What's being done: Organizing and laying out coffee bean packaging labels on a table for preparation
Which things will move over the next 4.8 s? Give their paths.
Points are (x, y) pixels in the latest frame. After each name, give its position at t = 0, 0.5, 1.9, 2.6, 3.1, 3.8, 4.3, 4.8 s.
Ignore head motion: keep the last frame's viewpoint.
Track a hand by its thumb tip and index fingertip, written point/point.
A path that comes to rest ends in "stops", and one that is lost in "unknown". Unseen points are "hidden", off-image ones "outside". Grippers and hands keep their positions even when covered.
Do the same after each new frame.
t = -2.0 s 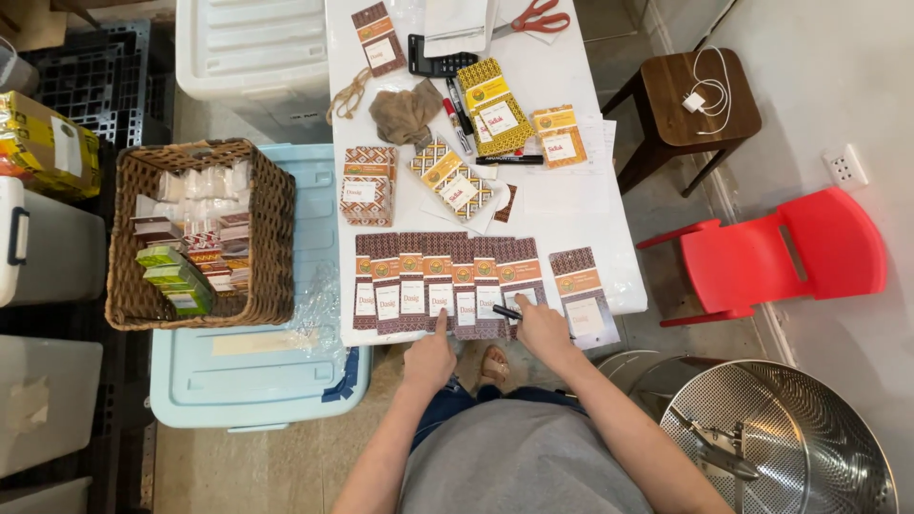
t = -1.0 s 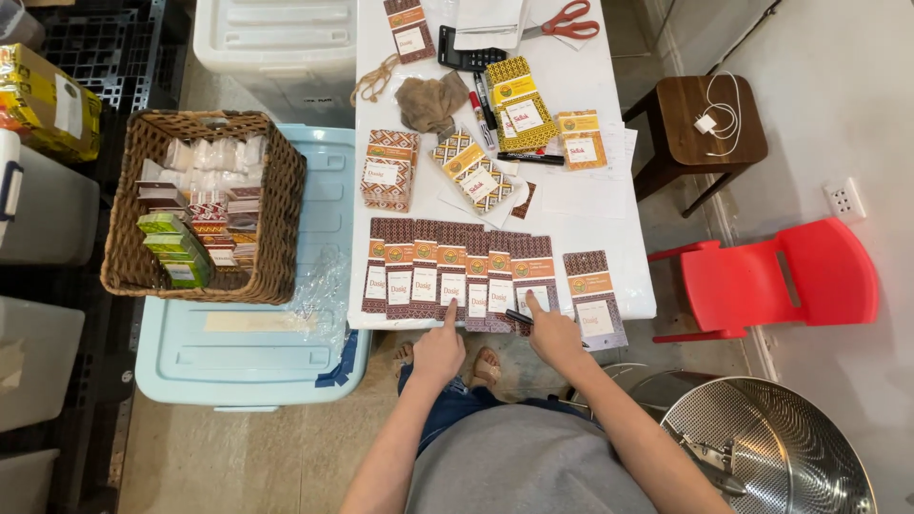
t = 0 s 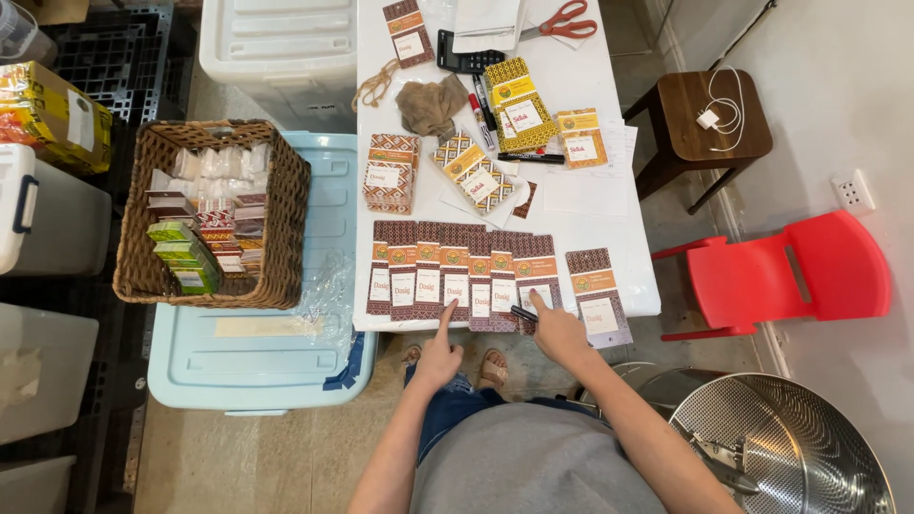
black pen: (527, 314) (527, 311) (530, 313) (532, 310) (548, 301) (627, 320) (621, 300) (616, 297)
small stack of brown labels: (598, 297) (598, 297) (598, 297) (598, 297) (598, 297) (582, 290) (579, 281) (574, 277)
left hand: (456, 347)/(456, 303) (457, 349)/(455, 303) (461, 347)/(460, 304) (493, 337)/(500, 301) (524, 342)/(534, 307) (568, 314)/(565, 308) (551, 305)/(547, 310) (560, 304)/(543, 292)
right hand: (541, 325)/(531, 295) (542, 320)/(530, 297) (543, 323)/(531, 301) (544, 320)/(531, 301) (551, 311)/(538, 294) (601, 324)/(604, 327) (593, 300)/(601, 316) (592, 300)/(596, 312)

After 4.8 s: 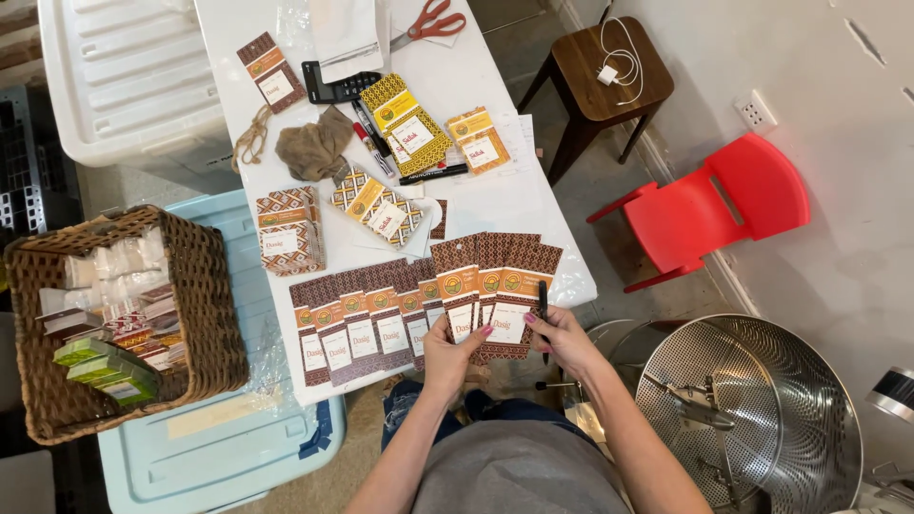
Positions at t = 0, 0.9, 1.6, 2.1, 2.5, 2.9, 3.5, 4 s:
black pen: (543, 304) (546, 320) (561, 282) (526, 168) (517, 167) stops
small stack of brown labels: (498, 293) (505, 312) (513, 297) stops
left hand: (488, 328)/(470, 319) (502, 335)/(492, 320) (469, 281)/(470, 269) (506, 227)/(503, 207) stops
right hand: (520, 313)/(527, 324) (526, 334)/(532, 340) (554, 282)/(553, 272) (502, 145)/(510, 170) (496, 145)/(506, 167) stops

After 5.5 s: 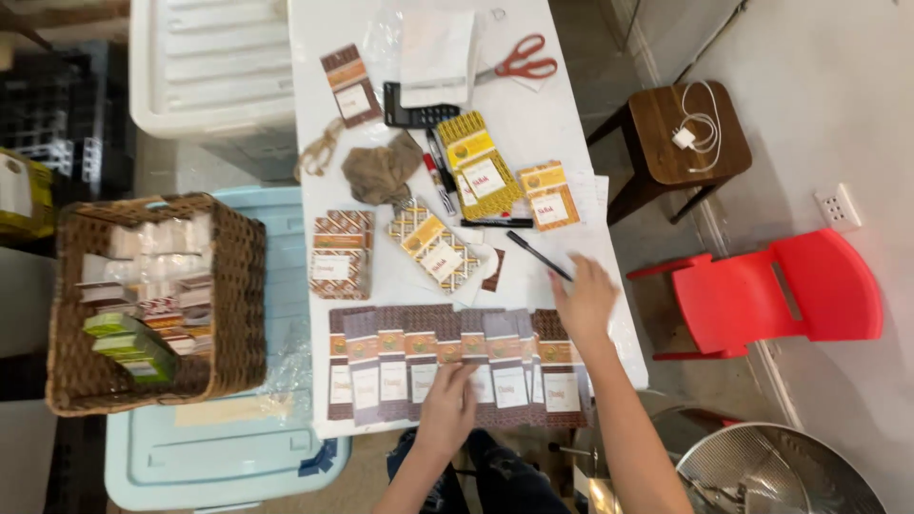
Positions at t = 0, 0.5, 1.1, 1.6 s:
small stack of brown labels: (554, 368) (509, 355) hidden hidden
large set of brown labels: (428, 364) (421, 354) (389, 357) (347, 369)
left hand: (468, 384)/(476, 361) (361, 344)/(340, 341) (377, 356)/(348, 344) (318, 377)/(316, 361)
right hand: (552, 273)/(569, 260) (492, 353)/(536, 344) (372, 367)/(417, 337) (338, 376)/(371, 351)

